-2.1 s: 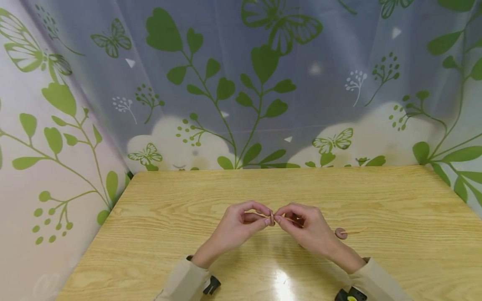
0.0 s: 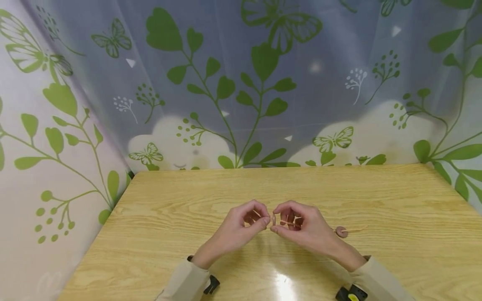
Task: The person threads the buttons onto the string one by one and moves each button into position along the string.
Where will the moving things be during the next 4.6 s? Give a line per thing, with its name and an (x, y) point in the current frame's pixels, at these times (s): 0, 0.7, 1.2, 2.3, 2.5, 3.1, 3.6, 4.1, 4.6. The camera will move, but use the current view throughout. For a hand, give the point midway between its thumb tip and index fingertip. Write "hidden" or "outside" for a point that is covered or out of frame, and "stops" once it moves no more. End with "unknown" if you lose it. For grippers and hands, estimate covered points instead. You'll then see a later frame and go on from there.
pinkish-brown button: (274, 220) (276, 220) (277, 223) (278, 226) (279, 228) (280, 232) (284, 236) (286, 239) (287, 241)
thin yellow string: (291, 224) (285, 224) (283, 226) (284, 229) (284, 230) (287, 234) (291, 237) stops
left hand: (268, 217) (262, 216) (259, 215) (256, 212) (255, 211) (254, 210) stops
right hand: (272, 219) (273, 217) (274, 219) (274, 223) (275, 225) (277, 228) (280, 233) (282, 236) (284, 239)

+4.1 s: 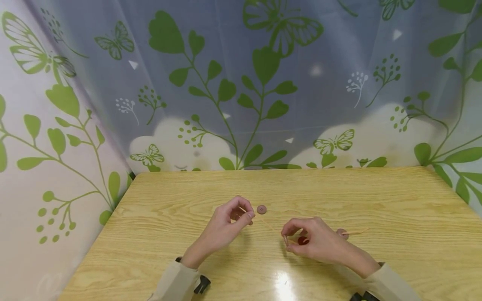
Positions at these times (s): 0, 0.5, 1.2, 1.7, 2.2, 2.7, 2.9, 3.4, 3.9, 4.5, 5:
thin yellow string: (292, 241) (293, 242) (294, 243) (293, 243) (280, 234) (271, 228) (271, 226) (277, 222) (285, 222) stops
left hand: (253, 211) (252, 211) (253, 213) (255, 216) (257, 214) (259, 214) (259, 214) stops
right hand: (282, 238) (284, 240) (283, 240) (281, 237) (274, 224) (265, 222) (264, 221) (268, 217) stops

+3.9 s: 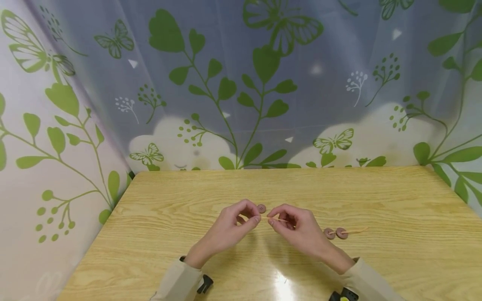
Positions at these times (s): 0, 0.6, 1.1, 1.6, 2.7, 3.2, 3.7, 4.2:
thin yellow string: (285, 221) (287, 220) (286, 220) (288, 222) (293, 221) stops
left hand: (260, 215) (262, 215) (262, 215) (261, 214) (260, 205) stops
right hand: (268, 216) (270, 216) (268, 216) (270, 217) (277, 216) stops

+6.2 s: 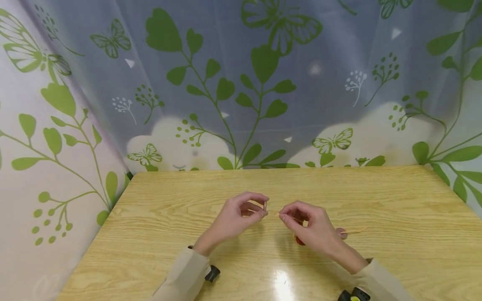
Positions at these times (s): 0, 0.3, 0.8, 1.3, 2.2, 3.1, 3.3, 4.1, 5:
pinkish-brown button: (265, 206) (267, 210) (270, 213) (273, 215) (275, 215) (273, 218) (273, 218) (275, 221) (276, 224)
thin yellow string: (296, 219) (296, 219) (295, 219) (294, 220) (294, 221) (291, 221) (291, 222) (290, 225) (286, 228)
left hand: (266, 205) (266, 207) (269, 211) (271, 212) (272, 214) (270, 214) (270, 215) (269, 217) (264, 218)
right hand: (279, 213) (279, 212) (278, 213) (276, 214) (277, 214) (274, 215) (274, 216) (274, 219) (272, 221)

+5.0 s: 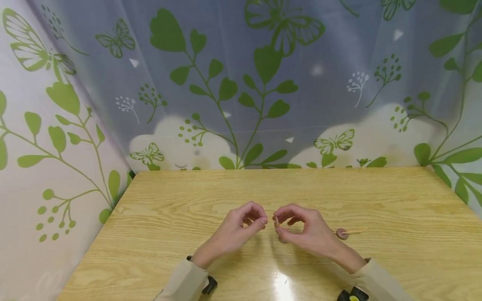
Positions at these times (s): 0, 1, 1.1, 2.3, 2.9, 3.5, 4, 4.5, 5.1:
pinkish-brown button: hidden hidden hidden (284, 238) (284, 238) (284, 238) (284, 238) (271, 216) (259, 188)
pinkish-brown button: (277, 223) (274, 230) (274, 231) (275, 237) (272, 239) (272, 239) (272, 239) (262, 214) (250, 187)
red button: (302, 240) (302, 240) (302, 240) (302, 240) (302, 240) (302, 240) (302, 240) (291, 217) (277, 190)
pinkish-brown button: hidden hidden hidden hidden hidden (318, 237) (318, 237) (308, 218) (293, 191)
pinkish-brown button: hidden (330, 233) (330, 233) (330, 233) (330, 233) (330, 233) (330, 233) (322, 217) (307, 190)
pinkish-brown button: (342, 234) (342, 234) (342, 234) (342, 234) (342, 234) (342, 234) (342, 234) (337, 213) (320, 188)
thin yellow string: (287, 227) (287, 232) (287, 233) (292, 237) (293, 238) (294, 238) (293, 238) (287, 217) (277, 190)
left hand: (265, 217) (256, 218) (255, 218) (250, 217) (246, 218) (245, 219) (243, 218) (230, 199) (219, 177)
right hand: (274, 221) (272, 228) (271, 229) (273, 232) (280, 229) (340, 224) (347, 231) (347, 207) (332, 184)

